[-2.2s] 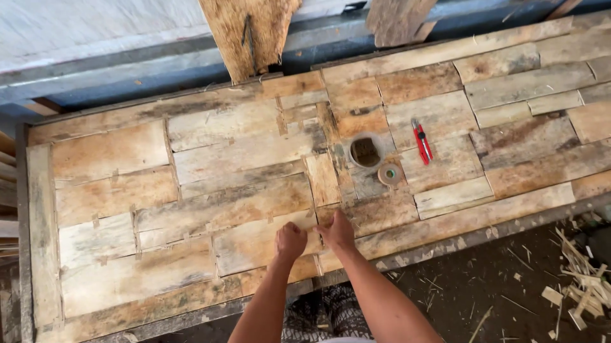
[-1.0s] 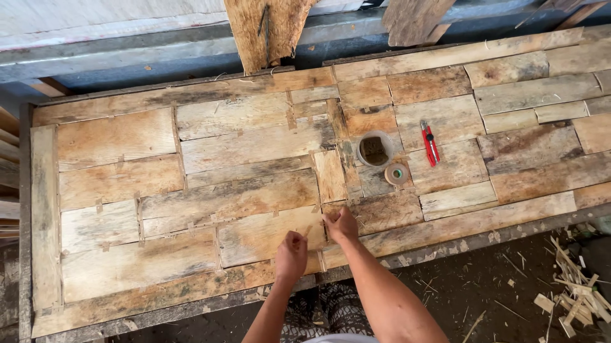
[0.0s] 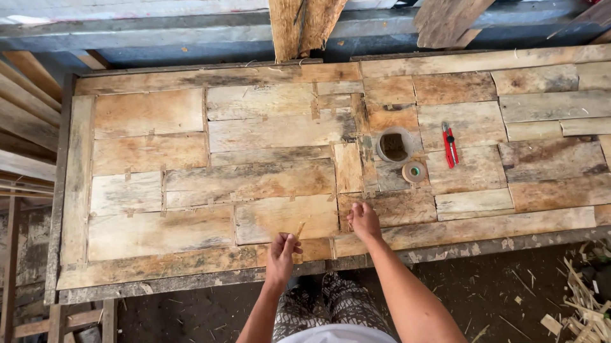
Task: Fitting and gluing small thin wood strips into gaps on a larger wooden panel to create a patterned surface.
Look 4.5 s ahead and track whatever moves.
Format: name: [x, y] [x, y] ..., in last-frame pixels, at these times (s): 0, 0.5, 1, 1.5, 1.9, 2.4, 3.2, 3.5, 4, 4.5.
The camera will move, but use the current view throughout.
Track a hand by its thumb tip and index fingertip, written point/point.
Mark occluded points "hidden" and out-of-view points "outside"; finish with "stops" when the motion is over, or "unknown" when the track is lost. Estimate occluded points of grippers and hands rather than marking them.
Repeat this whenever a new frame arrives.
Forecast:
thin tan strip of paper tape: [300, 230] [324, 252] [327, 260] [343, 266] [383, 250] [394, 253] [389, 255] [385, 246] [386, 237] [384, 228]
left hand: [291, 235]/[297, 241] [313, 248]/[316, 258] [315, 259]/[317, 269] [327, 252]/[332, 259] [366, 257]/[371, 255] [390, 260]/[394, 257] [384, 261]/[387, 253] [382, 260]/[385, 251] [380, 247]/[371, 235] [379, 239]/[375, 237]
right hand: [354, 204]/[351, 207] [344, 237]/[333, 240] [337, 258]/[339, 261] [357, 275]/[359, 271] [397, 245]/[398, 245] [404, 251]/[394, 241] [389, 256]/[384, 260] [384, 252]/[380, 255] [383, 239]/[380, 241] [404, 228]/[391, 229]

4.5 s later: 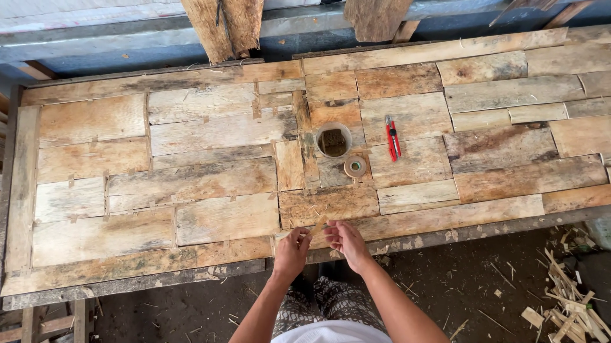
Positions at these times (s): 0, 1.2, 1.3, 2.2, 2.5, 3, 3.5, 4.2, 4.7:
thin tan strip of paper tape: [318, 225] [310, 240] [309, 242] [305, 252] [306, 250] [306, 248] [308, 243] stops
left hand: [310, 236]/[307, 234] [305, 262]/[306, 268] [307, 266]/[309, 271] [307, 272]/[308, 277] [307, 272]/[307, 278] [309, 271]/[307, 276] [320, 266]/[317, 266] [290, 251]/[292, 254] [307, 248]/[299, 256]
right hand: [339, 224]/[328, 226] [318, 220]/[319, 221] [312, 220]/[314, 219] [304, 224]/[311, 220] [302, 221]/[314, 218] [301, 230]/[314, 220] [302, 235]/[317, 216] [307, 228]/[317, 218] [307, 230]/[318, 219]

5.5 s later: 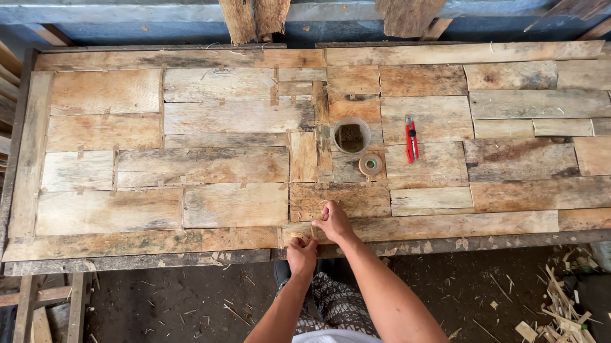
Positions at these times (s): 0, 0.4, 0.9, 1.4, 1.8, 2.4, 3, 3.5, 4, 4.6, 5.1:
thin tan strip of paper tape: [312, 233] [312, 234] [313, 232] [318, 233] [323, 233] [339, 247] [366, 225] [356, 224] [357, 222] [361, 220] [356, 222]
left hand: [316, 238]/[310, 240] [315, 236]/[313, 245] [317, 236]/[312, 239] [334, 244]/[326, 248] [322, 244]/[322, 247] [330, 243]/[333, 252] [347, 242]/[346, 223] [345, 246]/[347, 221] [347, 245]/[354, 219] [346, 247]/[354, 222] [349, 248]/[354, 225]
right hand: [312, 223]/[326, 215] [309, 225]/[326, 212] [307, 225]/[323, 210] [306, 225]/[323, 210] [318, 210]/[321, 216] [345, 250]/[349, 249] [370, 225]/[374, 223] [360, 217]/[361, 215] [357, 216]/[360, 214] [359, 209]/[369, 199] [352, 217]/[371, 206]

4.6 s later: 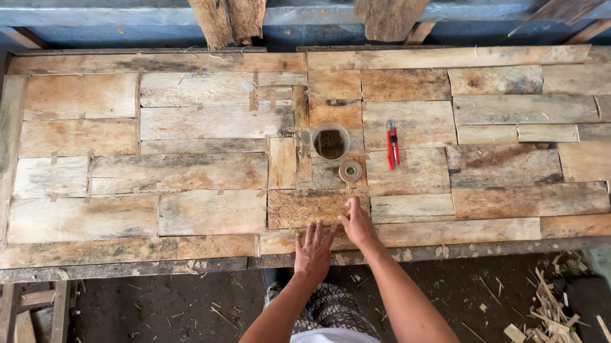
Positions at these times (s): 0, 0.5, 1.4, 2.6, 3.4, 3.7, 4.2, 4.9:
thin tan strip of paper tape: [339, 226] [334, 229] [332, 232] [329, 230] [334, 229] [334, 230] [303, 213] [278, 253]
left hand: [323, 253]/[331, 228] [326, 254]/[332, 231] [324, 256]/[322, 251] [322, 252]/[324, 239] [336, 242]/[329, 228] [341, 236]/[340, 234] [302, 217]/[301, 218] [267, 187]/[268, 191]
right hand: [338, 215]/[349, 204] [331, 223]/[351, 212] [331, 236]/[345, 211] [331, 228]/[348, 206] [355, 233]/[348, 231] [348, 242]/[341, 238] [334, 214]/[337, 218] [342, 158]/[339, 164]

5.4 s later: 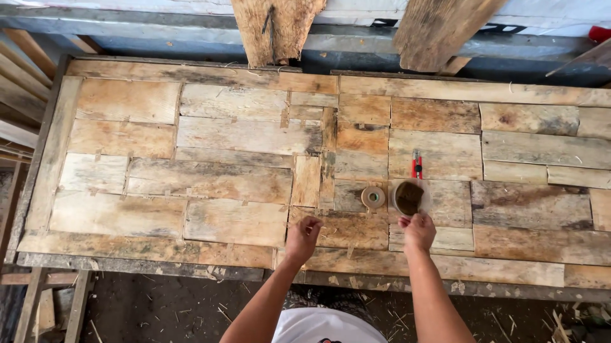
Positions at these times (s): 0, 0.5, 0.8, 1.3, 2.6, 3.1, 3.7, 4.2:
clear plastic cup with brown sponge: [411, 197] [415, 215] [411, 217] [421, 217] [438, 209] stops
thin tan strip of paper tape: [296, 264] [296, 264] [282, 251] [308, 234] [377, 232] [403, 229] [418, 222] [428, 221]
left hand: [320, 223]/[320, 223] [294, 245]/[277, 250] [300, 263]/[282, 258] [308, 231]/[304, 226] [380, 233]/[380, 228] [413, 237]/[413, 227] [433, 227]/[431, 225] [425, 225]/[421, 228]
right hand: [417, 212]/[414, 209] [419, 230]/[417, 227] [417, 232]/[415, 229] [427, 232]/[425, 230] [391, 226]/[386, 229] [416, 226]/[413, 223] [433, 223]/[434, 217] [456, 216]/[461, 209]

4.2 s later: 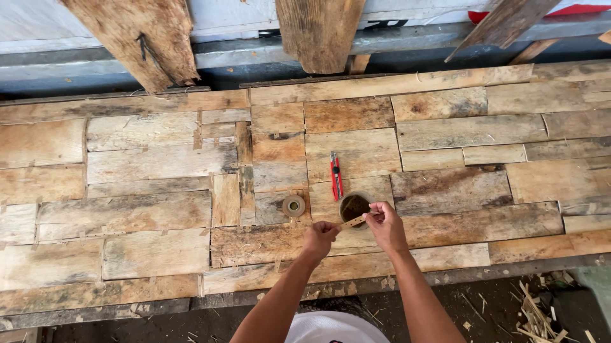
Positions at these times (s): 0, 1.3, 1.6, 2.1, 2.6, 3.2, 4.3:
thin tan strip of paper tape: [353, 222] [361, 214] [364, 215] [365, 212] [343, 232] [280, 210] [233, 193]
left hand: [340, 228]/[338, 231] [354, 218]/[348, 211] [350, 219]/[345, 211] [355, 224]/[347, 215] [329, 242]/[327, 231] [277, 222]/[285, 219] [219, 199]/[226, 199]
right hand: [364, 215]/[370, 207] [353, 215]/[371, 218] [353, 216]/[365, 219] [354, 215]/[365, 220] [358, 216]/[366, 222] [329, 210]/[324, 214] [255, 185]/[254, 187]

